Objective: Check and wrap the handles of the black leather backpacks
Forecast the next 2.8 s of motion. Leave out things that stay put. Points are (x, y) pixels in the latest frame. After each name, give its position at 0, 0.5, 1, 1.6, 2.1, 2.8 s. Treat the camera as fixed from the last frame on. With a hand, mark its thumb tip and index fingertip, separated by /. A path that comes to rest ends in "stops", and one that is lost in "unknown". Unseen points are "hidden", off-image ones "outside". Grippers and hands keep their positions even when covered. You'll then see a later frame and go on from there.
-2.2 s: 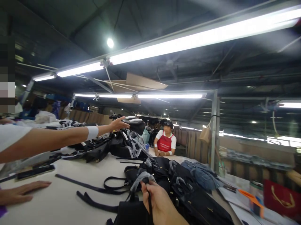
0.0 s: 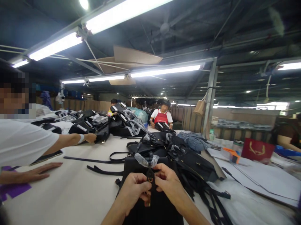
black leather backpack: (150, 193) (150, 193) (149, 196) (148, 181) (146, 189) (148, 194)
left hand: (152, 186)/(151, 190) (152, 185)/(151, 189) (149, 186)/(148, 185) (151, 184)/(149, 193) (149, 185)/(148, 196) (149, 195)/(147, 191)
right hand: (152, 178)/(151, 172) (147, 187)/(150, 176) (150, 188)/(152, 176) unknown

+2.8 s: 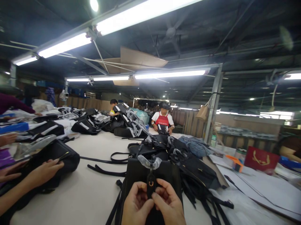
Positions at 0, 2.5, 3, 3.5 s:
black leather backpack: (151, 196) (147, 191) (149, 196) (152, 201)
right hand: (152, 191)/(155, 182) outside outside (191, 221)/(185, 207)

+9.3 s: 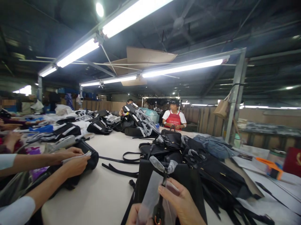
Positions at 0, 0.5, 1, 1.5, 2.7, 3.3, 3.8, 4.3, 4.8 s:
black leather backpack: (167, 199) (168, 201) (169, 204) (169, 202) (174, 203) (173, 203) (170, 200) (168, 197) (168, 196)
long white tissue sheet: (154, 199) (166, 206) (174, 211) (175, 204) (187, 213) (182, 209) (173, 206) (167, 198) (164, 195)
right hand: (159, 184)/(158, 186) (165, 183)/(161, 178) (167, 188)/(172, 196) (176, 196)/(173, 186) unknown

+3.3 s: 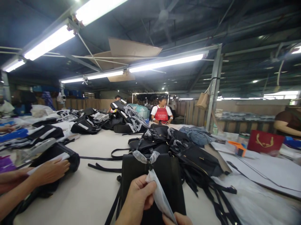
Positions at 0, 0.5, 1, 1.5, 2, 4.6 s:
black leather backpack: (152, 193) (150, 190) (148, 188) (148, 186) (149, 188) (147, 190)
long white tissue sheet: (160, 196) (152, 195) (147, 189) (144, 187) (145, 189) (146, 177)
left hand: (159, 183)/(154, 191) (152, 176)/(151, 189) (144, 174)/(143, 184) (146, 178)/(145, 184) (144, 179)/(146, 189) (147, 179)/(149, 187)

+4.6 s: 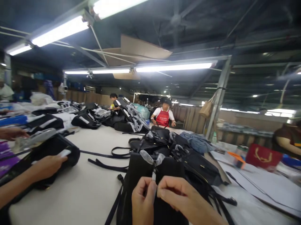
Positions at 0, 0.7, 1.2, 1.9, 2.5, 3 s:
left hand: (155, 181)/(155, 189) (154, 180)/(156, 187) (154, 182)/(156, 187) (146, 182)/(148, 186) (148, 185)/(142, 190) (149, 187)/(150, 196)
right hand: (159, 195)/(165, 207) (154, 181)/(156, 189) (153, 180)/(158, 190) (149, 179)/(153, 191) (149, 178)/(149, 173) (152, 176)/(148, 171)

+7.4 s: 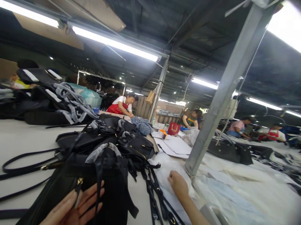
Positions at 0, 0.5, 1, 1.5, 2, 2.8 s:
black leather backpack: hidden (80, 208) outside outside outside outside
small white tissue piece: hidden (167, 175) outside outside outside outside
right hand: (168, 177)/(169, 178) (163, 180)/(162, 171) outside outside outside outside

